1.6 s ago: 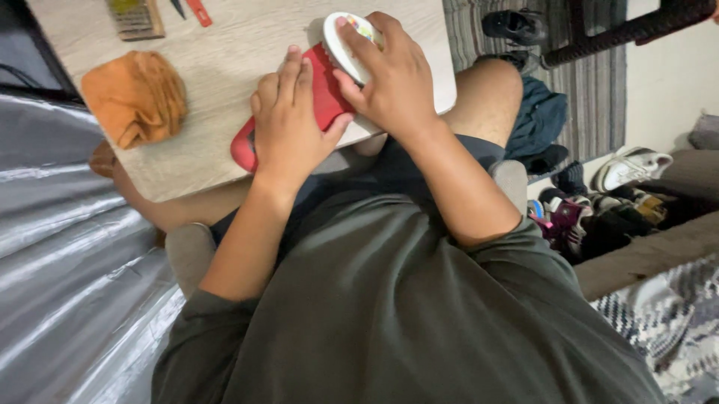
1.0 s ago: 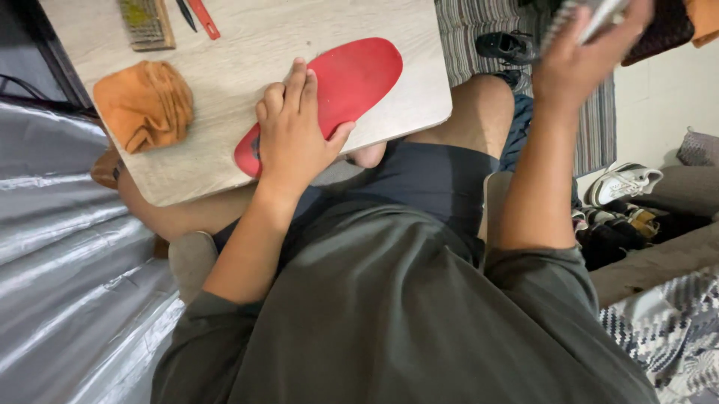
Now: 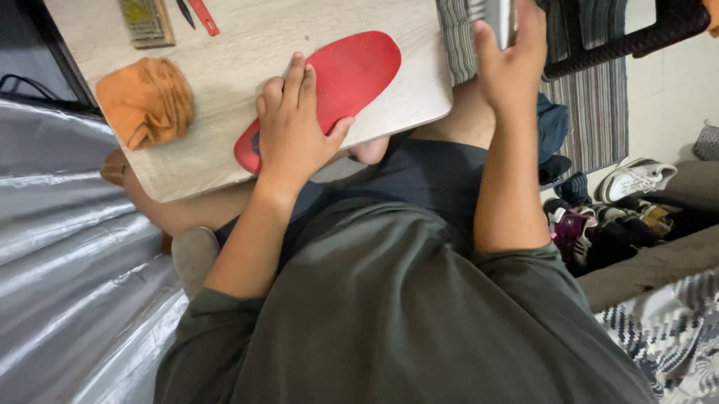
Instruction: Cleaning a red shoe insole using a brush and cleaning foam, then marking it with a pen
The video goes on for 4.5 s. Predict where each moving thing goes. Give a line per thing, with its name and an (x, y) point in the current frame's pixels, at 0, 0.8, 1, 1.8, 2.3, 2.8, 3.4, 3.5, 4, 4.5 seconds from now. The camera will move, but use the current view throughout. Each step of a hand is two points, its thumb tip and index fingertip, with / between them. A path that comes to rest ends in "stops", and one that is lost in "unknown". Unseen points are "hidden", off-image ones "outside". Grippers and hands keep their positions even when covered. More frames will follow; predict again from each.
red shoe insole: (326, 94) (329, 110) (329, 106) (328, 108) (330, 106) (341, 102) (328, 107) (340, 112) (366, 125) (372, 133)
white oval scrub brush: (490, 18) (354, 61) (387, 43) (372, 77) (526, 43) (465, 50) (399, 64) (403, 73) hidden hidden
left hand: (350, 123)/(306, 70) (350, 140)/(320, 89) (350, 140)/(319, 89) (349, 139)/(319, 89) (352, 139)/(319, 89) (363, 100)/(342, 48) (290, 39)/(300, 58) (287, 44)/(302, 60) (297, 65)/(318, 90) (305, 71)/(328, 96)
right hand: (474, 31)/(500, 1) (344, 87)/(338, 39) (379, 68)/(379, 19) (359, 100)/(368, 52) (532, 44)/(555, 9) (493, 36)/(459, 35) (421, 51)/(419, 33) (415, 50)/(415, 35) (440, 50)/(420, 56) (427, 81)/(432, 117)

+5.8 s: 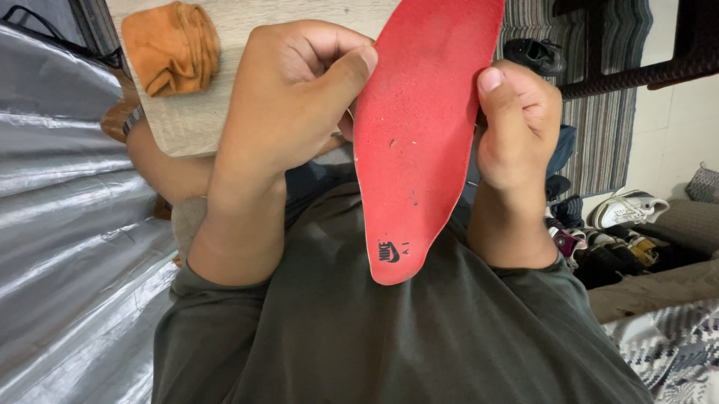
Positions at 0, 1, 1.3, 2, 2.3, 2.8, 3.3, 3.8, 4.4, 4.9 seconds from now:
red shoe insole: (419, 123) (388, 70) (369, 73) (372, 76) (369, 74) (293, 94) (312, 85) (366, 119) (274, 82) (301, 66)
white oval scrub brush: hidden hidden (433, 42) (433, 42) (433, 42) (433, 42) (433, 42) (433, 42) (433, 42) (425, 64)
left hand: (363, 57)/(383, 83) outside/(285, 11) outside outside/(221, 0) outside/(202, 6) (134, 110)/(145, 93) (212, 108)/(198, 53) (287, 110)/(303, 81) (216, 112)/(214, 89) (293, 115)/(254, 66)
right hand: (491, 71)/(503, 122) (482, 75)/(450, 106) (473, 111)/(439, 129) (478, 118)/(439, 133) (474, 116)/(442, 134) (479, 121)/(453, 139) (472, 98)/(439, 110) (447, 48)/(433, 62) (396, 58)/(456, 1) (438, 71)/(446, 35)

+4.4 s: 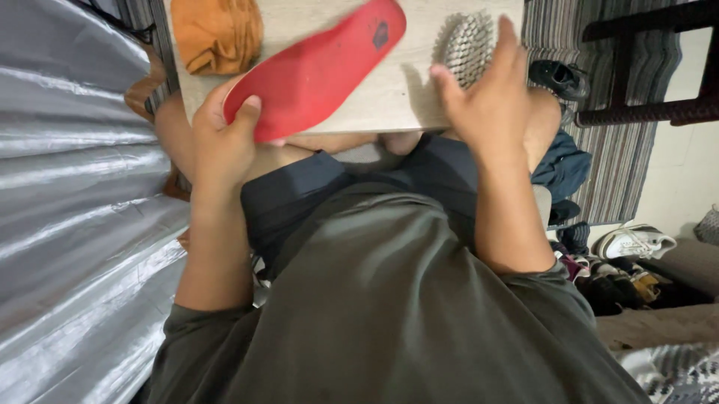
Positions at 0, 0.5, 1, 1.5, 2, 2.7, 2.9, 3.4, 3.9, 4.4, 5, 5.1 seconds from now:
red shoe insole: (315, 76) (342, 64) (351, 53) (365, 52) (384, 59) (381, 70) (406, 52) (409, 60) (413, 49) (413, 48) (403, 63) (416, 44)
white oval scrub brush: (466, 50) (465, 76) (470, 59) (482, 57) (488, 71) (467, 82) (397, 116) (407, 113) (420, 104) (423, 97) (448, 62) (414, 82)
left hand: (256, 100)/(256, 77) (327, 111)/(297, 59) (359, 122)/(318, 38) (361, 125)/(334, 41) (384, 121)/(365, 37) (351, 145)/(332, 64) (369, 132)/(355, 55) (371, 126)/(376, 59) (383, 129)/(392, 35) stops
right hand: (437, 67)/(504, 18) (477, 85)/(490, 50) (501, 66)/(500, 39) (455, 87)/(515, 33) (470, 105)/(511, 44) (444, 106)/(492, 49) (386, 145)/(399, 91) (393, 139)/(400, 89) (406, 132)/(415, 82) (422, 123)/(425, 73) (428, 92)/(448, 40) (405, 108)/(417, 61)

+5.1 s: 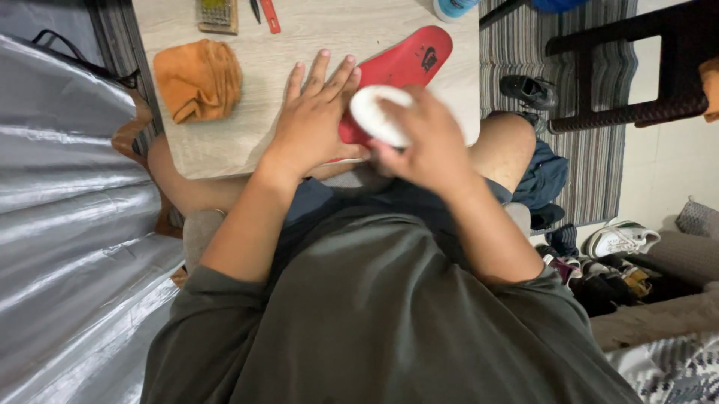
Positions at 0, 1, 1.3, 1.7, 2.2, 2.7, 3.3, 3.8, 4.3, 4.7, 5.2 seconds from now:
red shoe insole: (384, 79) (381, 96) (377, 101) (372, 100) (385, 96) (385, 94) (386, 95) (384, 101) (367, 119) (356, 123) (381, 97)
white oval scrub brush: (384, 114) (469, 58) (420, 81) (410, 93) (530, 65) (494, 99) (485, 102) (452, 77) (415, 53) (386, 35) (386, 35)
red toothbrush: (270, 15) (270, 15) (270, 15) (270, 15) (270, 15) (270, 15) (270, 15) (270, 15) (270, 15) (270, 15) outside
left hand: (366, 157)/(358, 70) (367, 162)/(358, 72) (367, 162)/(359, 72) (368, 162)/(359, 72) (370, 162)/(359, 71) (368, 162)/(357, 72) (370, 162)/(358, 72) (368, 159)/(364, 81) (340, 168)/(344, 105) (355, 173)/(339, 105) (353, 169)/(339, 104)
right hand: (378, 138)/(384, 95) (448, 92)/(464, 49) (423, 106)/(428, 67) (409, 119)/(410, 80) (507, 87)/(533, 48) (521, 86)/(508, 82) (485, 109)/(501, 88) (433, 112)/(479, 61) (369, 7)/(384, 11) (269, 29)/(287, 10) (283, 33)/(296, 20)

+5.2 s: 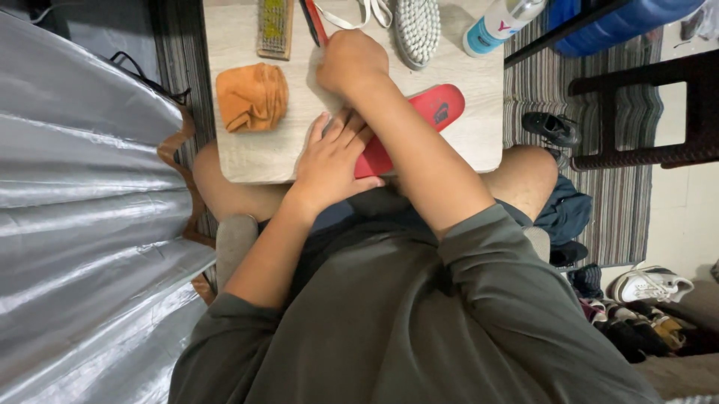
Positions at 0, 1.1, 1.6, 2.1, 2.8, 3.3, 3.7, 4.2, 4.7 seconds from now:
red shoe insole: (410, 121) (402, 130) (402, 131) (404, 130) (403, 130) (404, 130) (403, 129) (394, 141) (396, 135)
white oval scrub brush: (417, 29) (417, 29) (417, 29) (417, 29) (417, 29) (417, 29) (417, 29) (417, 29) (408, 53)
red toothbrush: (317, 22) (436, 150) (450, 143) (425, 155) (468, 114) (450, 132) (497, 102) (431, 85) (363, 67)
left hand: (380, 185)/(371, 126) (395, 177)/(379, 114) stops
right hand: (327, 62)/(338, 52) (458, 181)/(449, 165) (466, 176)/(460, 160) (450, 179)/(443, 167) (473, 150)/(465, 135) (477, 162)/(473, 162) (503, 136)/(508, 116) (361, 60)/(355, 52) (390, 49)/(417, 40)

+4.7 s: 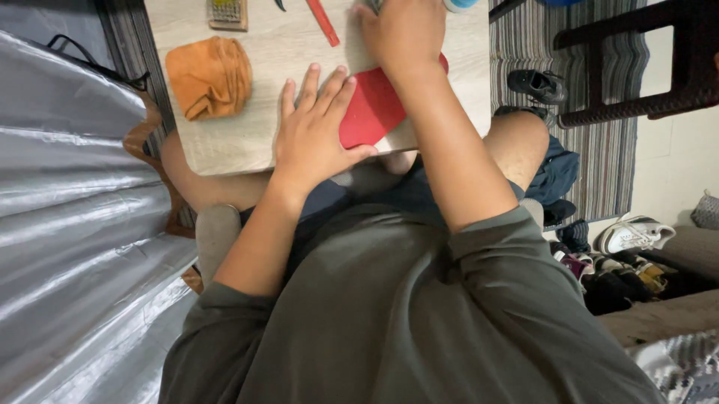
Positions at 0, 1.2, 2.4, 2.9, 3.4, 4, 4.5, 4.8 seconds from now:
red shoe insole: (373, 107) (376, 85) (379, 99) (377, 102) (350, 98) stops
white oval scrub brush: (374, 7) (360, 114) (432, 63) (434, 91) (480, 60) (448, 72) stops
cleaning foam bottle with blue label: (461, 4) (461, 4) (461, 4) (461, 4) (461, 4) (461, 4) (432, 124) (419, 178)
left hand: (375, 152)/(351, 80) (372, 155)/(346, 79) (375, 157)/(348, 77) (375, 156)/(347, 77) (352, 148)/(315, 85) (353, 152)/(314, 88) stops
right hand: (359, 7)/outside (354, 140)/(348, 95) (425, 82)/(450, 45) (452, 65)/(437, 45) (507, 39)/(496, 38) outside unknown

